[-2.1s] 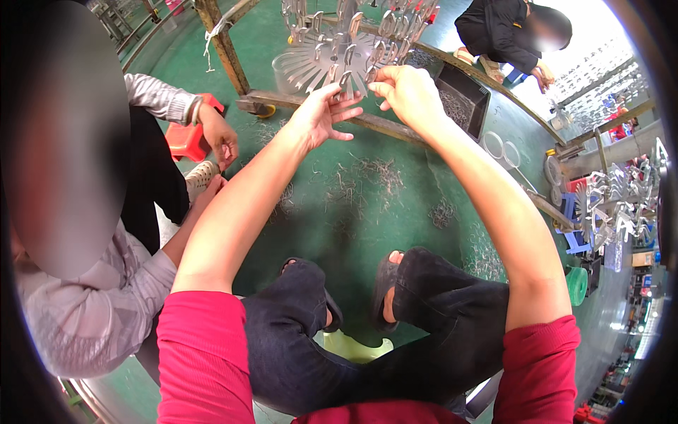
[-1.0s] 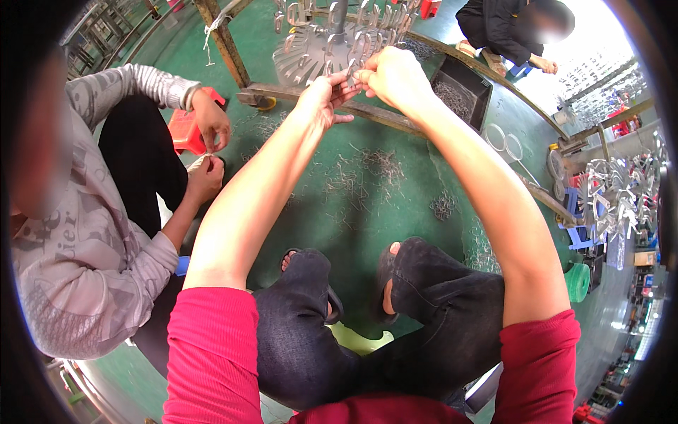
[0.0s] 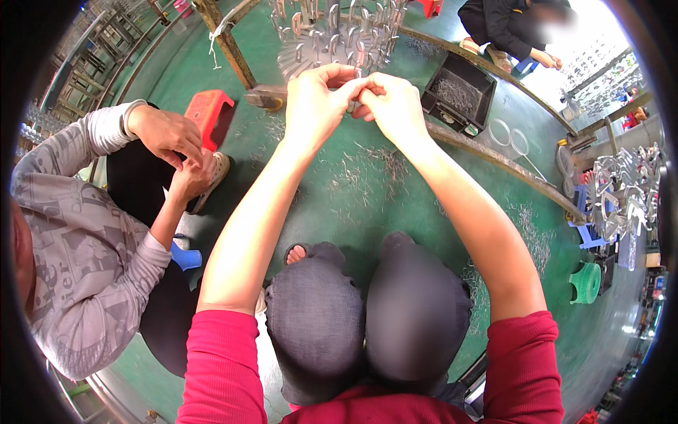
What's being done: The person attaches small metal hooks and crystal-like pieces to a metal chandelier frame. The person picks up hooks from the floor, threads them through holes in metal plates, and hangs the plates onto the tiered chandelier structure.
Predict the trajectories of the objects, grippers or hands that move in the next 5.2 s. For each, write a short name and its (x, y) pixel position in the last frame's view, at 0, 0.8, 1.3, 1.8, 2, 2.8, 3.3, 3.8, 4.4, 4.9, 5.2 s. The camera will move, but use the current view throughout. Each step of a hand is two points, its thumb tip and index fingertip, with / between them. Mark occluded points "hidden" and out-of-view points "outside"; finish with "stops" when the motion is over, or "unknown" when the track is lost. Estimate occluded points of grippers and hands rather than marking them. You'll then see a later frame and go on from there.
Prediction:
small metal hook: hidden hidden hidden (325, 158) (320, 154) (355, 106) (348, 102) (343, 85) (338, 81) (341, 85) (344, 89)
left hand: (362, 82)/(355, 73) (355, 80)/(352, 75) (353, 77)/(350, 70) (360, 68)/(355, 62) (351, 76)/(347, 68) (349, 100)/(351, 90) (349, 113)/(346, 107) (346, 102)/(339, 100) (305, 79)/(330, 88) (317, 76)/(327, 86) (326, 77)/(334, 88)
right hand: (356, 92)/(356, 93) (346, 209)/(347, 209) (350, 187)/(348, 183) (321, 167)/(315, 151) (322, 159)/(318, 153) (357, 114)/(362, 102) (352, 104)/(355, 96) (346, 83)/(363, 76) (340, 79)/(357, 70) (343, 82)/(362, 75) (348, 85)/(364, 77)

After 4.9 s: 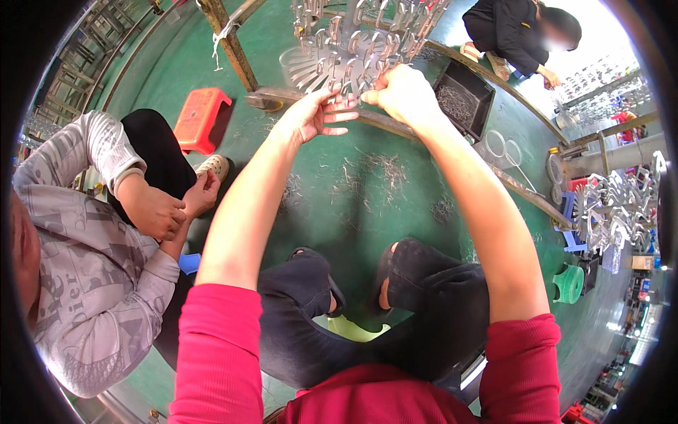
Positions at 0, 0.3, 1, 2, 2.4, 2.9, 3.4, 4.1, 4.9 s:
tiered metal chandelier frame: (350, 42) (350, 42) (350, 42) (350, 42) (356, 40) (361, 42) (361, 44) (368, 53) (350, 94)
small metal hook: (361, 100) (364, 103) (372, 106) (376, 100) (399, 81) (392, 77) hidden hidden hidden
left hand: (334, 86)/(343, 96) (344, 88)/(350, 99) (351, 92)/(357, 93) (363, 91)/(367, 97) (366, 92)/(368, 100) (367, 93)/(369, 99) (374, 93)/(376, 96) (384, 97)/(384, 98) (394, 114)/(394, 110)
right hand: (365, 98)/(382, 91) (369, 100)/(383, 93) (375, 102)/(389, 95) (382, 97)/(393, 100) (403, 83)/(410, 81) (401, 78)/(407, 76) (416, 105)/(415, 102) (417, 111)/(413, 90) (411, 159)/(407, 153)

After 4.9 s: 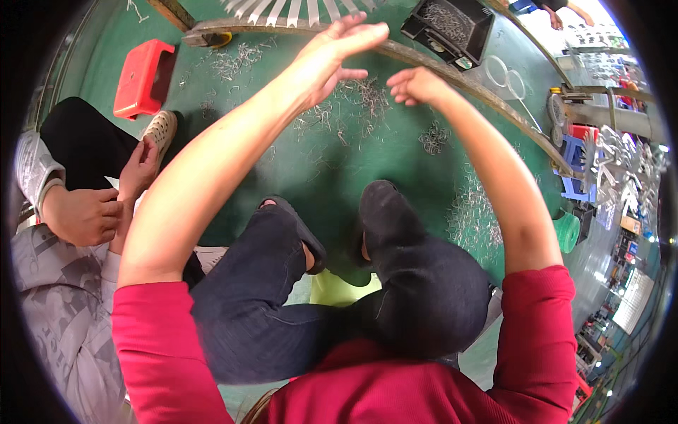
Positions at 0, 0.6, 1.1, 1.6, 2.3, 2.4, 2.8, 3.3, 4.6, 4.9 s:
tiered metal chandelier frame: (297, 7) (297, 7) (297, 7) (297, 7) outside outside outside outside outside outside
small metal hook: hidden hidden hidden (366, 83) (389, 20) (389, 20) (387, 21) (375, 8) outside outside
left hand: (366, 22)/(367, 19) (229, 91)/(234, 87) (240, 99)/(243, 99) (339, 30)/(333, 11) outside outside outside outside outside (339, 3)/(337, 1)
right hand: (394, 82)/(388, 75) (353, 123)/(351, 120) (347, 126)/(350, 122) (369, 87)/(368, 84) (397, 34)/(389, 28) (395, 35)/(388, 29) (392, 36)/(387, 30) (382, 21)/(377, 16) (371, 4)/outside (365, 4)/outside

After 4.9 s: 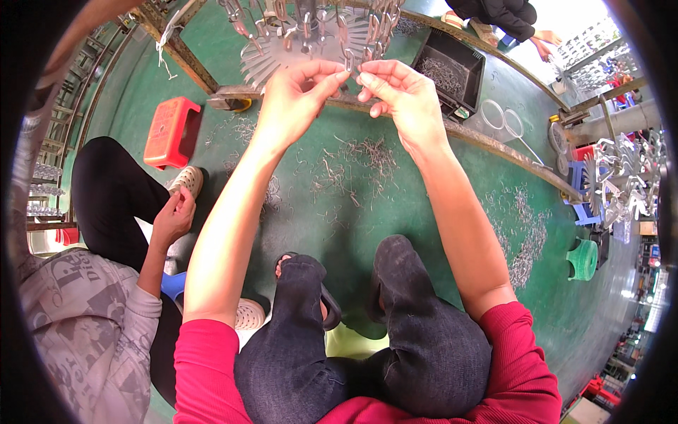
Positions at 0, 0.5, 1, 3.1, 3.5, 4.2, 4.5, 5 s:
small metal hook: (358, 70) (345, 84) (341, 78) hidden hidden hidden hidden hidden
small metal hook: hidden hidden hidden hidden hidden (315, 166) (352, 109) (340, 97)
left hand: (342, 77)/(341, 73) (332, 90)/(333, 82) (333, 99)/(321, 83) unknown
right hand: (364, 76)/(361, 71) (351, 90)/(349, 85) (343, 88)/(347, 81) (276, 238)/(261, 231) (293, 210)/(287, 206) (321, 173)/(321, 166) (353, 120)/(353, 113) (340, 105)/(343, 100)

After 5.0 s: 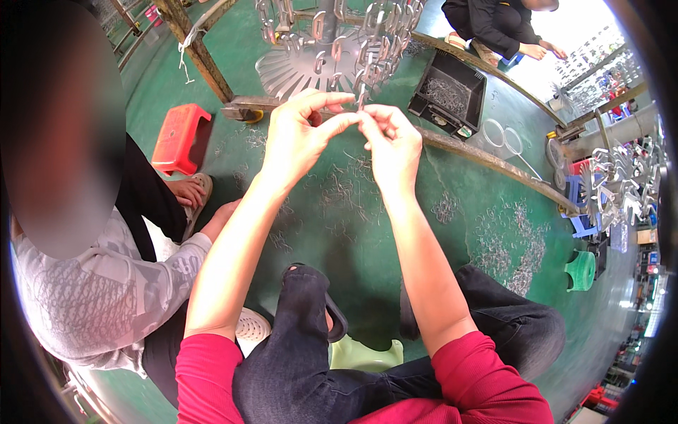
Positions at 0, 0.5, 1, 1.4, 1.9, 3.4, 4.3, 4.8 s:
small metal hook: (360, 110) (365, 104) (357, 90) (356, 87) (356, 86) (352, 77) hidden hidden
left hand: (349, 121)/(347, 103) (362, 113)/(353, 105) (361, 107)/(351, 106) (334, 112)/(350, 127) (331, 71)/(341, 80) (337, 76)/(342, 82) (262, 139)/(272, 138) (235, 153)/(244, 150)
right hand: (360, 117)/(363, 113) (369, 108)/(372, 101) (368, 88)/(383, 86) (359, 81)/(367, 83) (358, 80)/(369, 80) (356, 78)/(367, 82) (330, 203)/(323, 200) (303, 214)/(292, 212)

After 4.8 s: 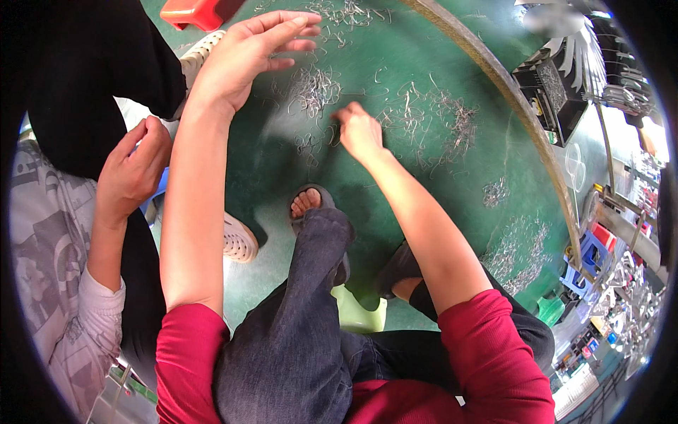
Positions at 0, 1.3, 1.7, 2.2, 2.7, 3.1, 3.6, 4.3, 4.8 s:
small metal hook: hidden hidden hidden hidden hidden (307, 95) (318, 77) (556, 134) (592, 112)
left hand: (300, 18)/(314, 19) (251, 40)/(262, 36) (236, 51)/(246, 48) (221, 84)/(228, 82) (225, 85)/(231, 83) (234, 83)/(240, 81) (279, 75)/(285, 70) (558, 62)/(553, 30) (558, 56)/(549, 33)
right hand: (346, 125)/(333, 117) (324, 119)/(312, 108) (332, 71)/(327, 68) (321, 82)/(312, 78) (286, 76)/(281, 76) (310, 92)/(313, 88) (324, 86)/(321, 81) (550, 149)/(550, 143) (571, 125)/(584, 113)

